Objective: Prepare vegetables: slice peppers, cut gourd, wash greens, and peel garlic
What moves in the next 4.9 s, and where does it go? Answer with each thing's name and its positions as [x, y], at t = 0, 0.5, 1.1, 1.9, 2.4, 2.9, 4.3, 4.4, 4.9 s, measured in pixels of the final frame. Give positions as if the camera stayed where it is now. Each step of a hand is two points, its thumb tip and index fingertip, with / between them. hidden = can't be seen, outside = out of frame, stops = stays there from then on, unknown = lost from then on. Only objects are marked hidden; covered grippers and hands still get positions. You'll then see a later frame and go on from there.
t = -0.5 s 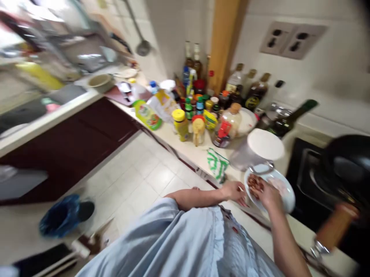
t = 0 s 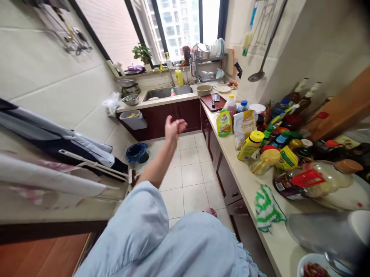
white plate with meat: [320, 269] [320, 269] outside outside hidden hidden outside outside outside
left hand: [179, 123]/[173, 118] [197, 115]/[200, 115] outside [308, 268]/[311, 267] unknown

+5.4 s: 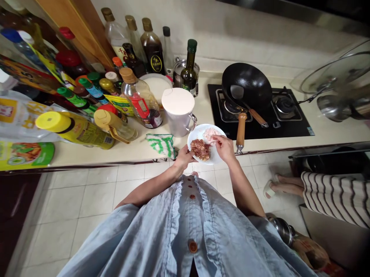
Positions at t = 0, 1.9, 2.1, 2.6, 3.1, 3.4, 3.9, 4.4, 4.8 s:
white plate with meat: [207, 143] [206, 133] stops
marinated meat slices: [200, 149] [200, 149] [200, 149] [198, 138] stops
left hand: [199, 150]/[197, 146] [195, 144]/[192, 145] [205, 155]/[203, 154] [196, 154]/[192, 154] [198, 149]/[196, 149] stops
right hand: [216, 142]/[210, 137] [215, 151]/[215, 151] [204, 156]/[203, 154] [200, 143]/[201, 140] [196, 137]/[195, 137] [197, 137]/[196, 135] [200, 137]/[197, 133] stops

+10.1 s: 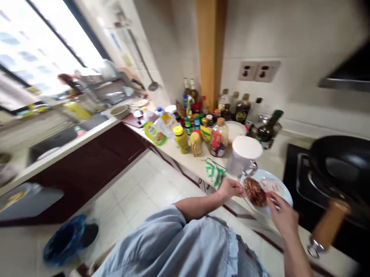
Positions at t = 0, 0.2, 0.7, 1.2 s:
left hand: [247, 190]/[242, 190] [240, 195]/[239, 190] [184, 193]/[180, 195] [99, 199]/[103, 201]
right hand: [267, 197]/[266, 192] [262, 199]/[263, 194] [223, 194]/[224, 186] [129, 188]/[138, 181]

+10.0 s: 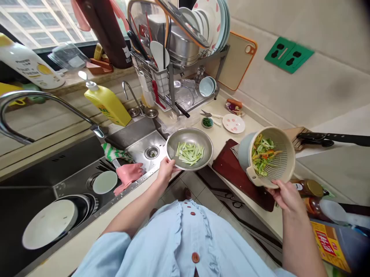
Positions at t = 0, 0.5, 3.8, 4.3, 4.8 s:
steel colander with gourd strips: [189, 148] [201, 134] [114, 139] stops
beige strainer basket with sliced peppers: [269, 158] hidden hidden [84, 167] [79, 168]
left hand: [178, 161]/[174, 159] [192, 146]/[190, 148] unknown

